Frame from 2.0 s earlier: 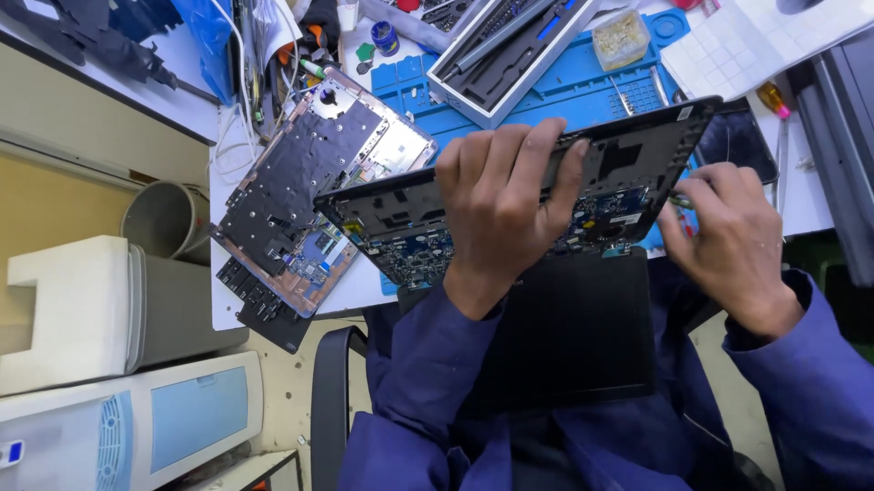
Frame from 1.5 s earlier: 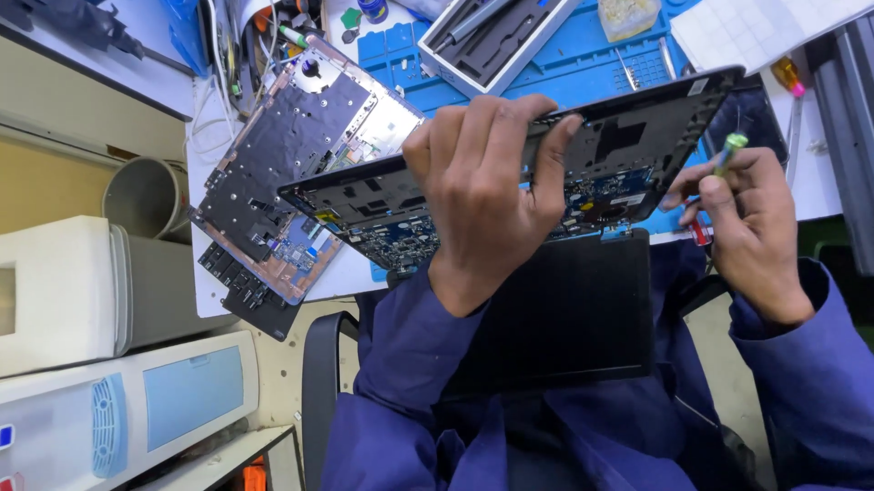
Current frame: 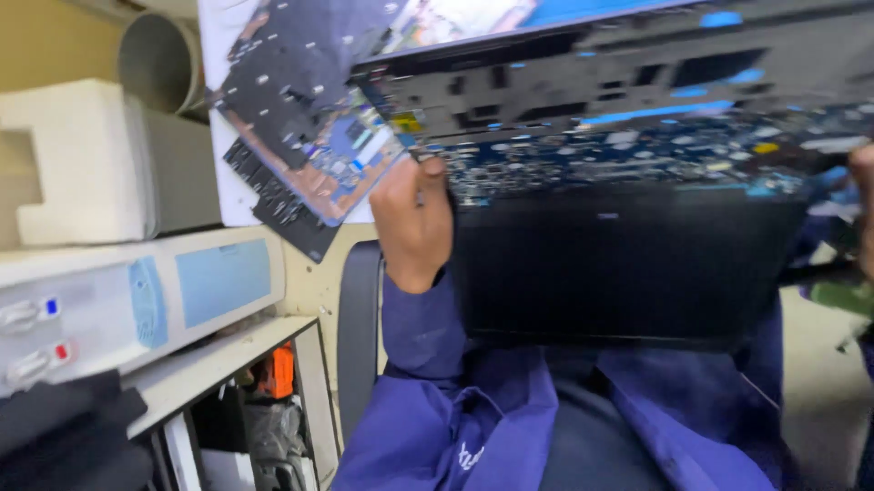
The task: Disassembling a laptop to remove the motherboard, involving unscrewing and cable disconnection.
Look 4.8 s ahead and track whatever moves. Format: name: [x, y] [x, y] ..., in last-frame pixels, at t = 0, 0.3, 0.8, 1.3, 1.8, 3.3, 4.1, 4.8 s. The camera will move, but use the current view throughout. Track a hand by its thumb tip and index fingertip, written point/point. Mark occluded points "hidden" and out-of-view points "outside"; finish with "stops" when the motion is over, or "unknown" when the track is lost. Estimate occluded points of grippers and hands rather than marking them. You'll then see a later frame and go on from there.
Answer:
opened black laptop with blue motherboard: [608, 184] [619, 179] [614, 169] [610, 167] [618, 214] [618, 169] [616, 179] [622, 227]
left hand: [432, 167]/[424, 205] [434, 160]/[423, 201] [436, 127]/[430, 179] [439, 124]/[434, 176] [369, 203]/[377, 240] [447, 122]/[430, 179] [452, 125]/[435, 181] [414, 178]/[413, 203]
right hand: [862, 150]/[850, 151] [854, 133]/outside [841, 121]/outside [842, 118]/outside outside [837, 163]/[821, 146] [796, 203]/[830, 170] [791, 224]/[867, 198]

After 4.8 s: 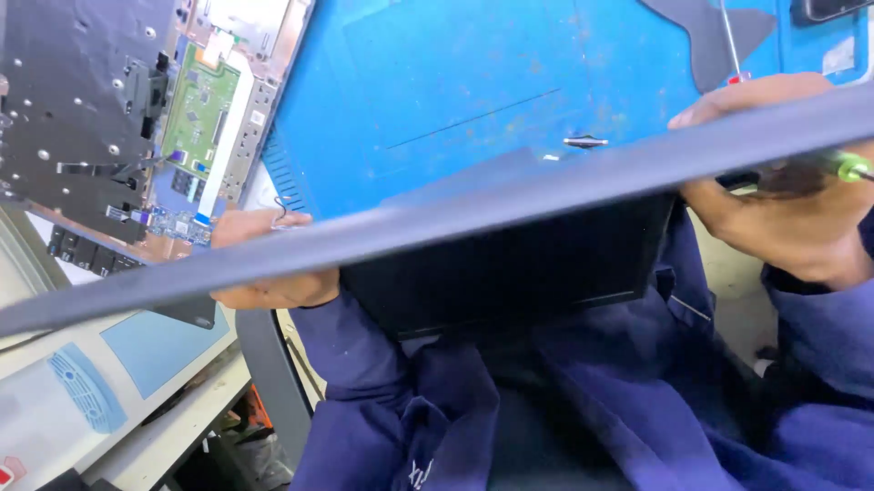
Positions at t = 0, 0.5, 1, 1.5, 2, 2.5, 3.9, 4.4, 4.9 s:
opened black laptop with blue motherboard: [492, 225] [502, 262] [506, 254] [482, 204] [482, 216] [466, 186] [445, 151] [448, 168] [451, 169]
green precision screwdriver: [833, 166] [841, 124] [811, 154] [812, 126] [813, 95] [758, 86] outside [721, 27] [715, 34]
left hand: [237, 239]/[267, 253] [309, 263]/[307, 237] [302, 251]/[301, 228] [248, 271]/[275, 240] [287, 262]/[304, 216] [247, 226]/[247, 222] [201, 109]/[198, 191] [216, 139]/[203, 220] [221, 140]/[214, 225]
right hand: [666, 169]/[730, 127] [754, 228]/[770, 192] [737, 202]/[753, 193] [641, 120]/[691, 95] [655, 119]/[675, 106] [644, 126]/[728, 72] [625, 86]/[687, 22] [650, 98]/[692, 64] [644, 101]/[689, 70]

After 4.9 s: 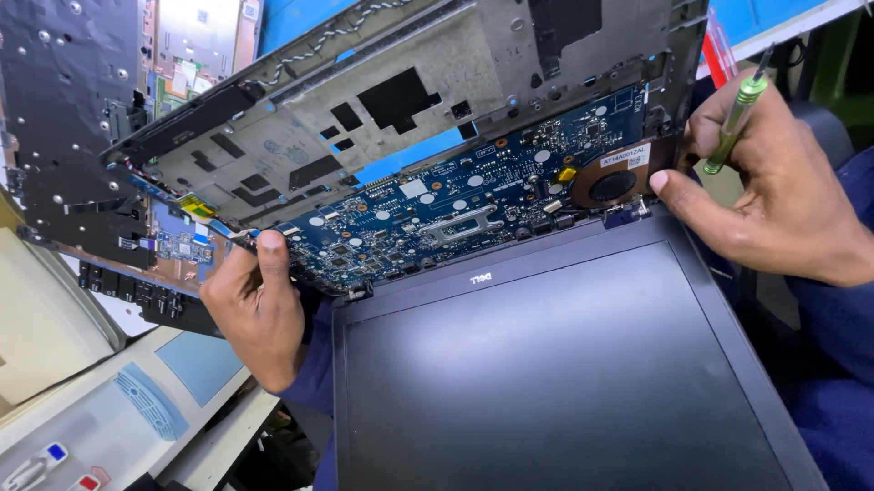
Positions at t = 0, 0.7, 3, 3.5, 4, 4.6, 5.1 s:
opened black laptop with blue motherboard: [471, 252] [471, 252] [433, 333] [437, 335] [476, 306] [468, 285] [455, 288]
green precision screwdriver: [736, 116] [738, 98] hidden hidden hidden [870, 215] [768, 239]
left hand: [268, 238]/[265, 304] [268, 235]/[259, 301] [275, 354]/[287, 306] [267, 373]/[300, 356] [262, 317]/[289, 333] [267, 297]/[298, 318] [287, 296]/[301, 267]
right hand: [664, 175]/[709, 150] [666, 151]/[710, 136] unknown

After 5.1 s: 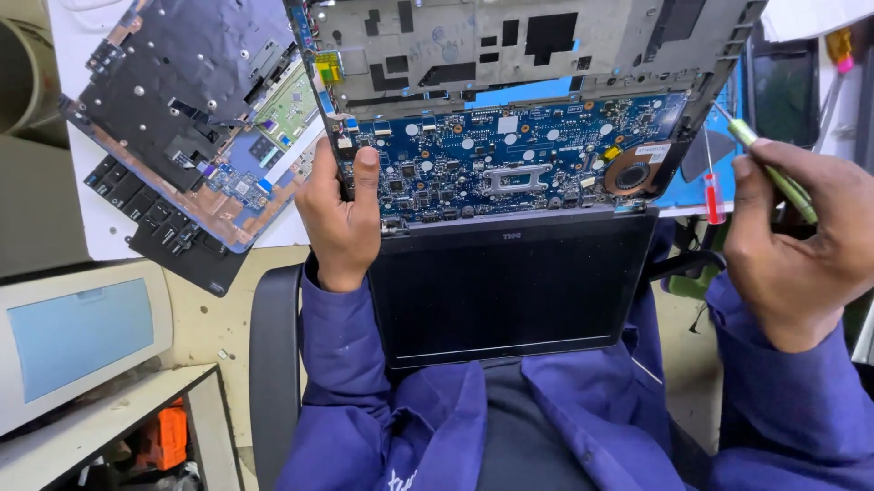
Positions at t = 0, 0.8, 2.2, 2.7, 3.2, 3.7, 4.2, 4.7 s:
green precision screwdriver: [767, 164] [740, 147] [742, 136] [737, 133] [732, 129] [737, 139] [711, 252] [655, 288]
left hand: [368, 155]/[364, 153] [306, 99]/[303, 59] [326, 103]/[307, 60] [317, 108]/[325, 78] [295, 113]/[311, 61] [290, 110]/[299, 59] [351, 180]/[318, 151] [583, 277]/[582, 274]
right hand: [752, 155]/[758, 154] [725, 142]/[733, 130] [710, 144]/[749, 109] unknown

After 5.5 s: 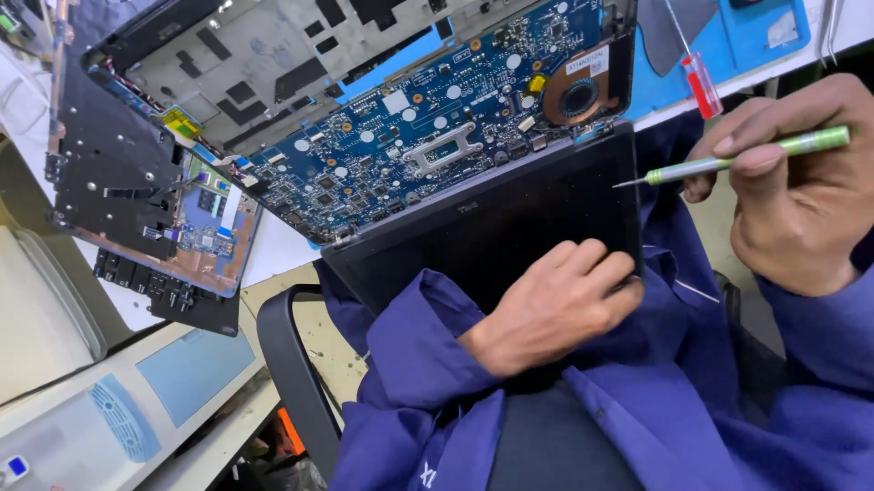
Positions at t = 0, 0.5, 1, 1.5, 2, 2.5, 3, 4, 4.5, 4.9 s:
green precision screwdriver: [737, 158] [771, 143] [815, 143] [853, 128] [856, 124] outside [803, 172] [668, 251] [644, 254] [642, 254]
long red-handled screwdriver: [688, 55] [688, 55] [688, 55] [688, 55] [688, 55] [688, 55] outside [596, 211] [575, 222] [568, 221]
left hand: [621, 283]/[621, 290] [653, 279]/[663, 270] [654, 271]/[669, 252] [639, 307]/[665, 266] [654, 254]/[650, 247] [648, 229]/[646, 246] [684, 257]/[676, 278] [391, 231]/[396, 222] [407, 237]/[402, 223] [398, 238]/[387, 230]
right hand: [746, 156]/[744, 134] [785, 131]/[775, 119] [817, 115]/[799, 126] [843, 114]/[826, 124] [840, 120]/[824, 126] outside/[850, 91] [702, 41]/[731, 58] [623, 250]/[607, 264] [602, 256]/[582, 261] [599, 259]/[581, 264]

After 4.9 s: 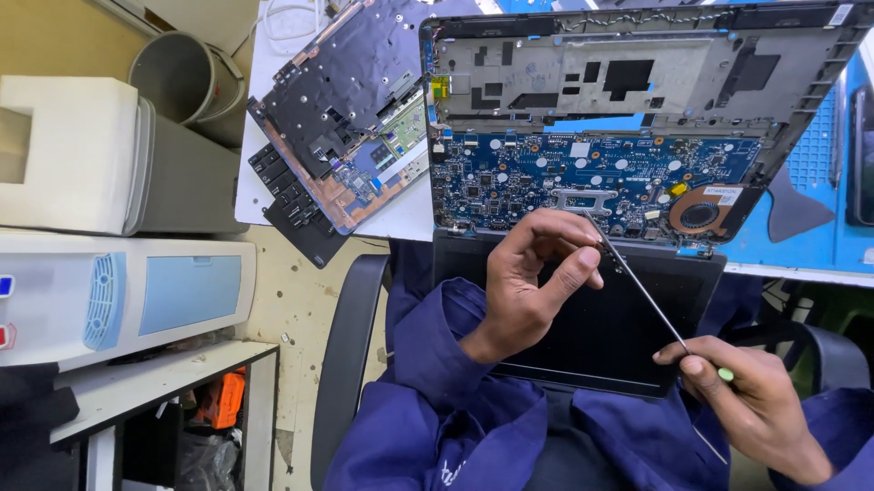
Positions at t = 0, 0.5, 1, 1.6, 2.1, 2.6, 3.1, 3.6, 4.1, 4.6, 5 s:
green precision screwdriver: [724, 374] [724, 373] [725, 374] [725, 375] [758, 376] [843, 266] [868, 277] [825, 223] [771, 312] [779, 302] [768, 296]
long red-handled screwdriver: [666, 322] [665, 324] [665, 325] [666, 325] [694, 315] [836, 226] [823, 243] [840, 264] stops
left hand: [594, 255]/[589, 246] [597, 258]/[587, 247] [597, 258]/[589, 238] [603, 269]/[587, 259] [605, 273]/[578, 243] [495, 214]/[485, 198] [443, 175]/[421, 143] [435, 171]/[433, 142] [442, 176]/[435, 147] stops
right hand: [686, 361]/[660, 362] [686, 361]/[660, 360] [685, 363]/[663, 358] [683, 360]/[665, 357] [724, 352]/[702, 354] [840, 251]/[845, 238] [844, 255]/[842, 246] [851, 223]/[836, 216] [753, 302]/[765, 294] [762, 298]/[777, 284] [760, 287]/[754, 283]

